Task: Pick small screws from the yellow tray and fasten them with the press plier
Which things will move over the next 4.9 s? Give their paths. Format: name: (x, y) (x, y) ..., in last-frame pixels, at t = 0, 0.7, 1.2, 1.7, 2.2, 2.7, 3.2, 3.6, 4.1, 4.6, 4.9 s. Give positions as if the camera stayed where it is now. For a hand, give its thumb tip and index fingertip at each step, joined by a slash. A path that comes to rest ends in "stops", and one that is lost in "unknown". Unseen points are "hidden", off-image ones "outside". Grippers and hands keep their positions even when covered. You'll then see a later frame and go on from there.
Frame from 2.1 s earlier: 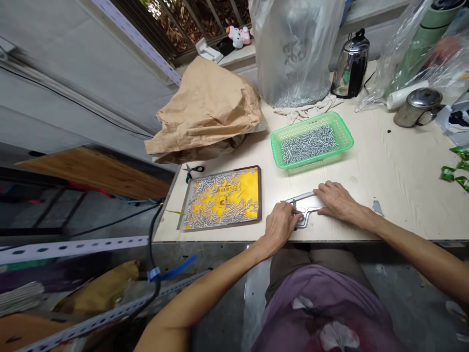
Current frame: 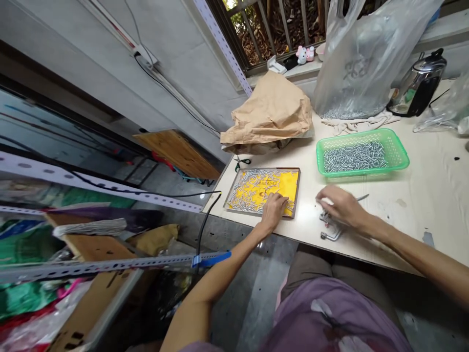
silver press plier: (331, 223) (337, 219) (339, 222) (340, 222) (340, 225) (340, 224) (345, 222) (353, 223) (353, 220) (335, 222) (329, 224)
small silver screw: hidden (297, 201) (326, 226) (325, 229) (325, 232) (325, 233) hidden hidden hidden hidden hidden
left hand: (286, 200)/(289, 200) (296, 202)/(299, 202) (331, 228)/(324, 231) (329, 232)/(323, 234) (330, 236)/(322, 236) (329, 237)/(323, 238) (338, 233)/(336, 222) (347, 233)/(350, 213) (354, 222)/(345, 221) (364, 251)/(365, 232) (369, 264)/(367, 243)
right hand: (320, 197)/(316, 200) (353, 227)/(349, 229) (356, 230)/(351, 232) (357, 231)/(350, 233) (351, 235)/(348, 224) (349, 233)/(345, 203) (351, 231)/(351, 216) (357, 234)/(354, 216) (352, 220)/(356, 223) (359, 203)/(356, 203) (332, 214)/(329, 214)

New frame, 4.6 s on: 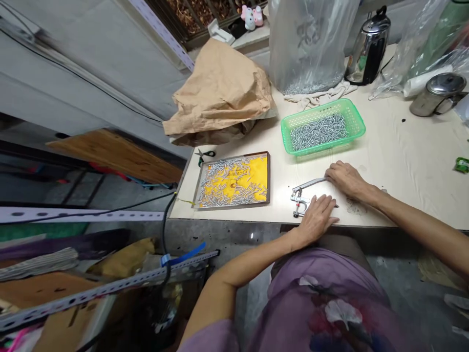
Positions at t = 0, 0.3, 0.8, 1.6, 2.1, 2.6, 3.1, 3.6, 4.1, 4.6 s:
silver press plier: (307, 197) (301, 200) (299, 199) (307, 197) (309, 198) (309, 198) (308, 198) (314, 194) (324, 192) (324, 191)
left hand: (335, 217)/(335, 201) (340, 227)/(337, 210) (260, 188)/(264, 187) (294, 200)/(292, 203) (299, 207)/(296, 211) (298, 210)/(294, 212) (300, 209)/(295, 213) (308, 205)/(306, 195) (319, 202)/(320, 187) (320, 198)/(320, 189)
right hand: (327, 175)/(325, 176) (304, 190)/(302, 191) (286, 169)/(283, 172) (325, 203)/(320, 206) (327, 204)/(320, 208) (322, 205)/(318, 204) (320, 205)/(316, 178) (320, 202)/(319, 188) (326, 201)/(323, 188) (326, 197)/(324, 189)

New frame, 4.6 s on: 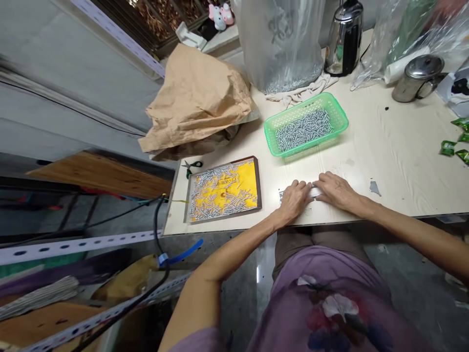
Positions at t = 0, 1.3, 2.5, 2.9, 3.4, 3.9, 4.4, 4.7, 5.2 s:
silver press plier: (312, 192) (273, 198) (273, 198) (273, 203) (294, 198) (295, 198) (293, 201) (294, 200) (295, 197)
small silver screw: hidden hidden (221, 198) (278, 206) (286, 205) (287, 208) (287, 212) stops
left hand: (312, 196)/(311, 188) (246, 193)/(249, 192) (227, 194)/(224, 197) (277, 206)/(277, 207) (288, 207)/(284, 211) (288, 211)/(284, 213) (290, 214)/(285, 217) stops
right hand: (317, 195)/(315, 187) (275, 161)/(270, 159) (233, 187)/(232, 190) (288, 200)/(285, 199) (316, 202)/(312, 205) (319, 202)/(313, 206) (317, 202)/(310, 205) stops

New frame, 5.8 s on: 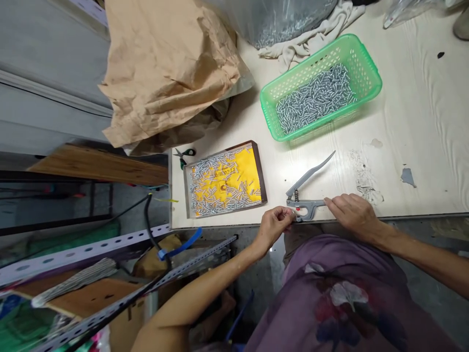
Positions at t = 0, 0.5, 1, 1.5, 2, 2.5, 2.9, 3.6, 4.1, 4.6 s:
silver press plier: (310, 198) (311, 200) (311, 198) (311, 197) (310, 198) (312, 197) (321, 190) (318, 175) (303, 179) (300, 184)
left hand: (298, 213)/(294, 216) (300, 215)/(296, 217) (303, 213)/(297, 217) (306, 213)/(298, 216) (306, 213)/(298, 215) (302, 206)/(298, 204) (320, 202)/(323, 175) (319, 177)/(315, 172) (328, 192)/(334, 181) (333, 226)/(338, 217)
right hand: (332, 202)/(326, 201) (331, 203)/(326, 202) (335, 202)/(327, 204) (322, 203)/(311, 167) (324, 199)/(319, 175) (325, 199)/(323, 180) (329, 201)/(326, 179) (322, 173)/(323, 173) (326, 153)/(324, 153) (292, 190)/(296, 192)

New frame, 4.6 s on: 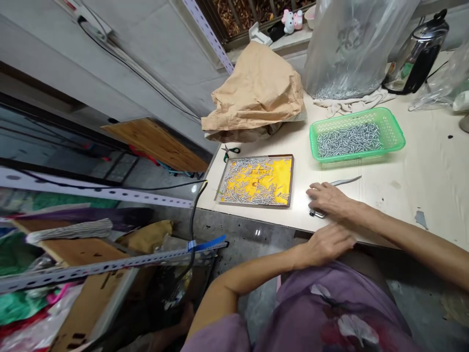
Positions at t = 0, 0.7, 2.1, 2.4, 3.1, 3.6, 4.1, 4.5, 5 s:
small silver screw: hidden hidden (311, 204) (314, 201) (315, 204) (313, 208) (313, 211) stops
left hand: (346, 244)/(352, 237) (277, 194)/(278, 196) (317, 208)/(311, 209) (319, 203)/(311, 203) (317, 204)/(311, 206) (315, 207)/(311, 209) (320, 213)/(311, 214) stops
right hand: (314, 204)/(316, 206) (326, 145)/(324, 140) (312, 204)/(309, 206) (333, 201)/(324, 192) (343, 214)/(338, 206) (343, 213)/(338, 206) (347, 212)/(337, 208) (335, 219)/(332, 186) (335, 213)/(334, 185)

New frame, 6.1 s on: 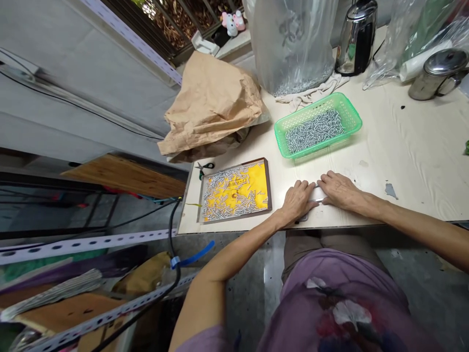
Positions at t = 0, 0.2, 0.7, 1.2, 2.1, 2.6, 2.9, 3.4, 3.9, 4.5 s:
silver press plier: (316, 195) (318, 197) (301, 193) (296, 200) (299, 200) (302, 196) (305, 195) (305, 195) (304, 197) (303, 200)
small silver screw: hidden hidden hidden hidden hidden (291, 207) (294, 206) (295, 207) (295, 210) (297, 214)
left hand: (316, 204)/(314, 186) (317, 201)/(314, 195) (319, 203)/(320, 188) (336, 220)/(332, 206) (261, 194)/(263, 197) (290, 206)/(290, 210) (298, 205)/(292, 211) (301, 205)/(293, 210) (301, 208)/(292, 213) (301, 214)/(296, 216)
right hand: (322, 199)/(320, 188) (321, 196)/(322, 195) (321, 192)/(319, 178) (294, 189)/(295, 191) (298, 159)/(300, 161) (318, 199)/(317, 203) (322, 197)/(319, 201) stops

